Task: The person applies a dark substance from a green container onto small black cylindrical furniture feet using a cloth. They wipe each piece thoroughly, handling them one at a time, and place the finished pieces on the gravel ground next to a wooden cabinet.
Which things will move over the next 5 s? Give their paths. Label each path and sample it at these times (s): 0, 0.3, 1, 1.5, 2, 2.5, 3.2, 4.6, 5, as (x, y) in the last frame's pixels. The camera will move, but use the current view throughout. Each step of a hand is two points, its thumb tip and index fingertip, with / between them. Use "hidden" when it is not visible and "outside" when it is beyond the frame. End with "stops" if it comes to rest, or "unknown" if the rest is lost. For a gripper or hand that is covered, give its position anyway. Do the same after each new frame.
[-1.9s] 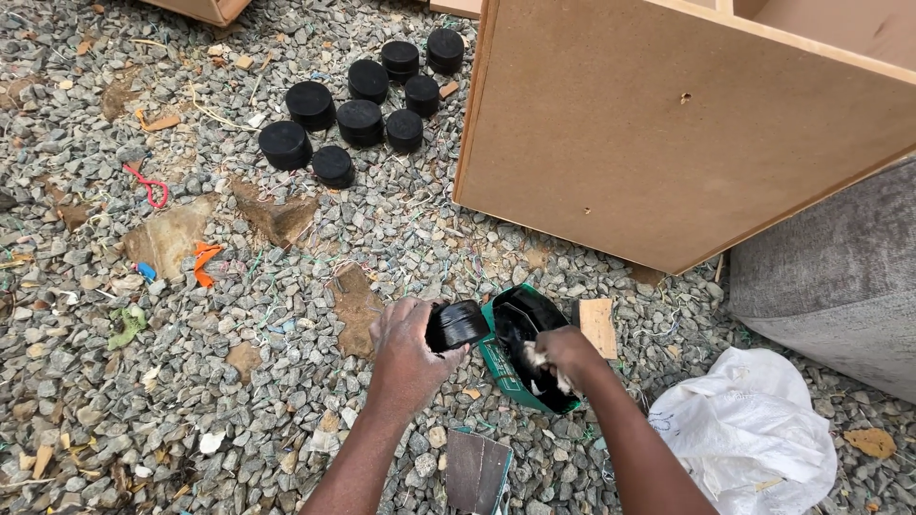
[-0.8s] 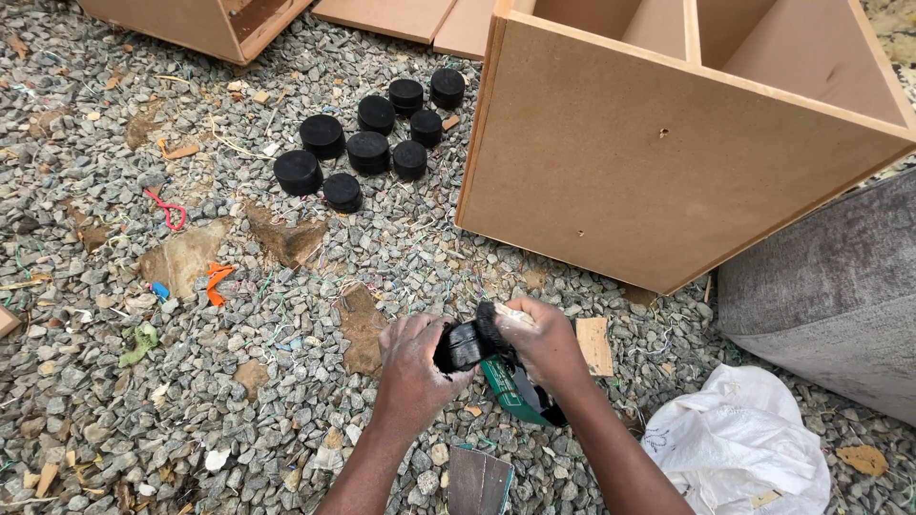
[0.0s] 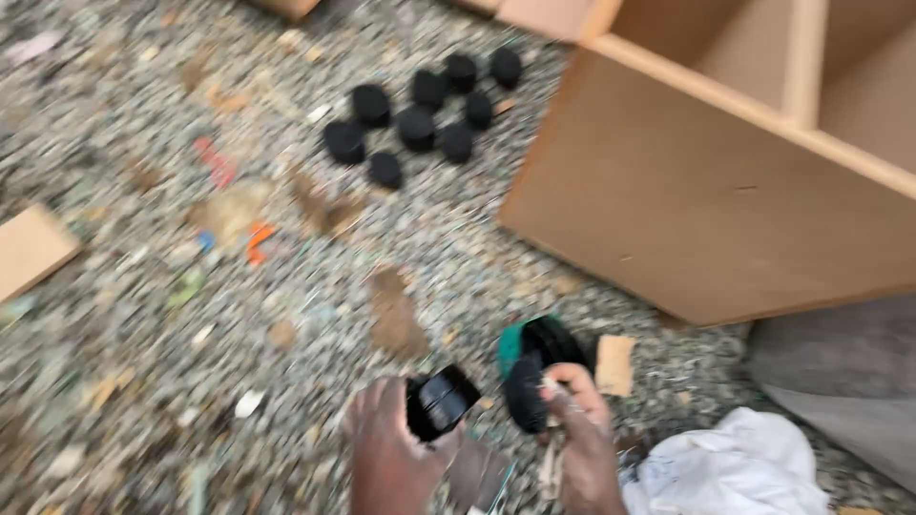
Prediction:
black cylindrical furniture foot: (442, 401) (411, 476) (420, 323) (426, 212) (447, 167) stops
black-stained cloth pad: (532, 401) (527, 477) (541, 370) (472, 264) (464, 254) (464, 171) (475, 189) (558, 492) outside
left hand: (461, 429)/(412, 397) (366, 472)/(379, 473) (406, 330)/(354, 378) (418, 209)/(402, 238) (406, 204)/(397, 210) (409, 130)/(392, 136) (426, 134)/(425, 141) (468, 400)/(472, 424) (514, 488)/(448, 510)
right hand: (547, 388)/(551, 382) (545, 458)/(550, 449) (560, 356)/(556, 354) (481, 253)/(484, 258) (475, 247)/(479, 248) (467, 167)/(475, 175) (491, 184)/(491, 184) (573, 497)/(574, 498) outside

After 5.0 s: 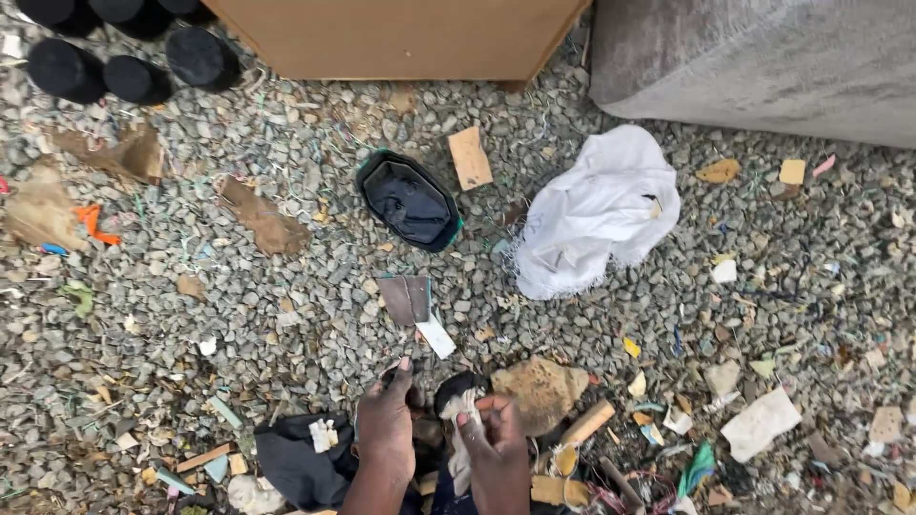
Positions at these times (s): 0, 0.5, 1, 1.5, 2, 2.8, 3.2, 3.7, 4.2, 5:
black-stained cloth pad: (459, 405) (528, 352) (569, 240) (574, 196) (478, 198) (444, 226) (438, 237) (430, 230) (438, 235) (420, 220)
dark rounded wooden block: (469, 157) (469, 157) (469, 157) (504, 192) (405, 231) (357, 241) (354, 230) (345, 230) (343, 234) (392, 240)
left hand: (404, 359)/(375, 384) (440, 368)/(415, 373) (511, 231)/(496, 203) (522, 175)/(497, 173) (375, 232)/(390, 225) (327, 232)/(347, 228) (319, 232)/(342, 223) (308, 230)/(338, 218) (302, 229)/(345, 215) (377, 216)/(385, 205)
right hand: (463, 413)/(473, 413) (535, 363)/(545, 365) (575, 242)/(584, 246) (580, 205)/(587, 195) (475, 206)/(478, 195) (454, 230)/(452, 227) (443, 230)/(442, 237) (432, 230)/(438, 221) (439, 227)/(430, 226) (421, 236)/(417, 213)

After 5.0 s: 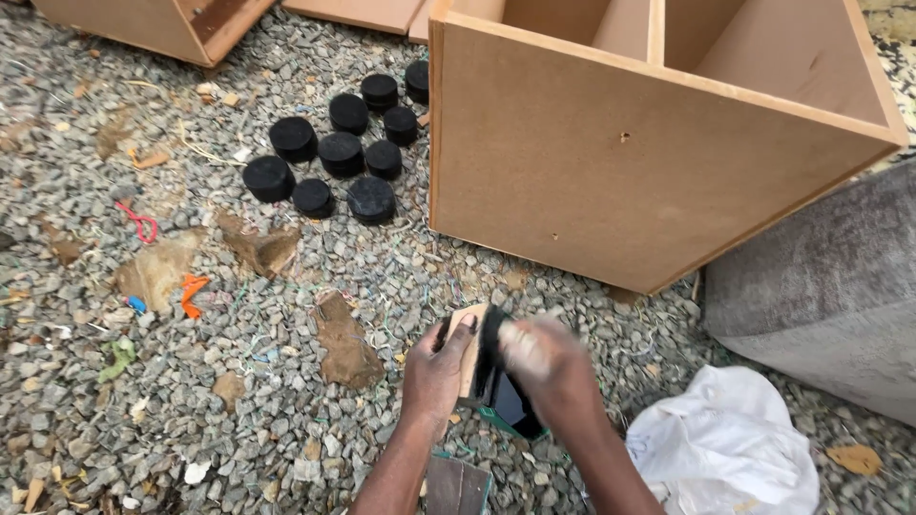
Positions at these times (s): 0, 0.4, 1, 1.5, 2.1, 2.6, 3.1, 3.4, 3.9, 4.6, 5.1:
black-stained cloth pad: (508, 340) (554, 315) (533, 324) (480, 422) (558, 354) (548, 353) (558, 345) (543, 347) (561, 330) (545, 334) (547, 359)
dark rounded wooden block: (474, 355) (490, 364) (486, 372) (467, 352) (476, 391) (490, 405) (485, 381) (482, 373) (490, 365) (483, 349) (460, 338)
left hand: (465, 324)/(467, 322) (475, 332)/(456, 322) (477, 337)/(484, 329) (445, 322)/(463, 332) (470, 343)/(496, 371) (496, 358)/(485, 388) (484, 341)/(498, 361) (487, 343)/(511, 360) (471, 333)/(474, 330) (457, 333)/(453, 330) (446, 326)/(476, 336)
right hand: (506, 358)/(505, 334) (548, 322)/(558, 303) (532, 343)/(538, 312) (473, 432)/(468, 415) (558, 334)/(547, 334) (544, 358)/(535, 354) (564, 342)/(554, 340) (550, 349)/(540, 351) (560, 331)/(556, 329) (545, 334)/(541, 332) (545, 355)/(551, 350)

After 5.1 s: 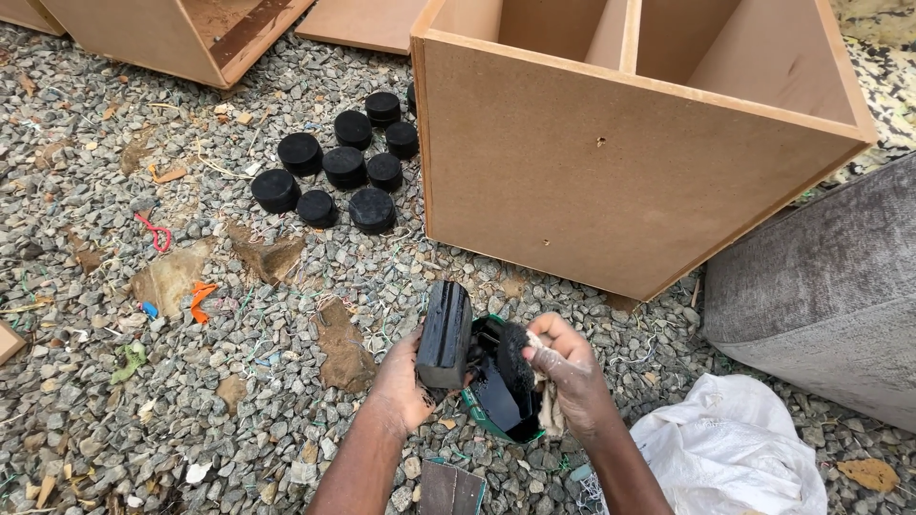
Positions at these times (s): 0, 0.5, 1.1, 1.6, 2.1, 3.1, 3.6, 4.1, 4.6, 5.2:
black-stained cloth pad: (525, 353) (479, 367) (460, 380) (496, 368) (524, 333) (528, 334) (544, 332) (547, 326) (474, 357) (472, 384)
dark rounded wooden block: (444, 335) (456, 336) (464, 339) (463, 345) (457, 348) (451, 334) (458, 322) (465, 306) (477, 309) (477, 311)
left hand: (431, 324)/(461, 334) (429, 319)/(457, 330) (428, 317)/(468, 340) (433, 322)/(465, 337) (430, 323)/(464, 339) (413, 314)/(448, 328) (437, 331)/(426, 318) (431, 308)/(443, 308) (437, 318)/(442, 326) (425, 320)/(438, 335)
right hand: (523, 350)/(530, 345) (472, 386)/(475, 353) (469, 396)/(461, 375) (485, 380)/(484, 357) (527, 347)/(526, 331) (528, 332)/(521, 335) (546, 323)/(547, 327) (552, 318)/(553, 315) (479, 373)/(478, 349) (474, 396)/(475, 384)

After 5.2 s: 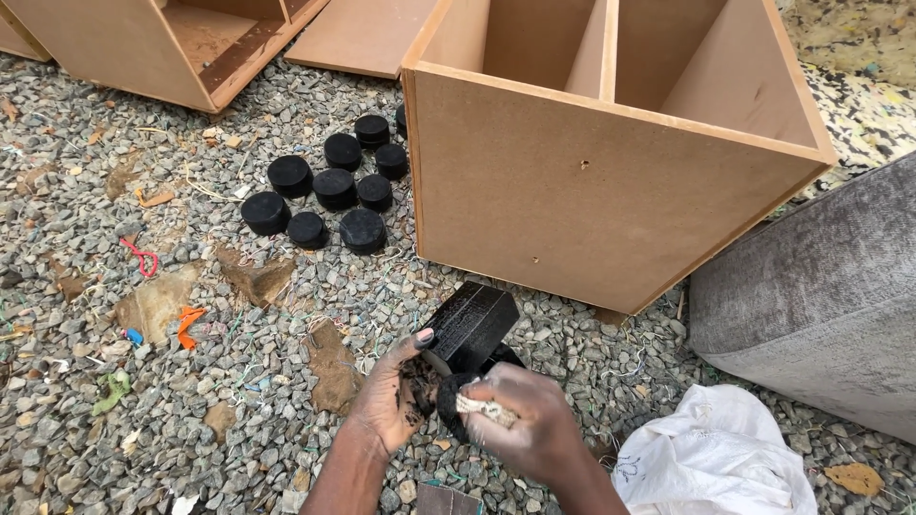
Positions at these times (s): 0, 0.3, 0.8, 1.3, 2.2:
black-stained cloth pad: (467, 402) (541, 337) (519, 366) (530, 361) (530, 360)
dark rounded wooden block: (469, 329) (469, 337) (441, 318) (446, 328) (467, 349)
left hand: (418, 339)/(432, 354) (435, 350)/(430, 353) (431, 359)/(393, 330) (411, 334)/(437, 336) (435, 333)/(462, 337)
right hand: (469, 414)/(469, 402) (546, 350)/(549, 329) (517, 357)/(517, 357) (536, 351)/(538, 351) (541, 349)/(543, 343)

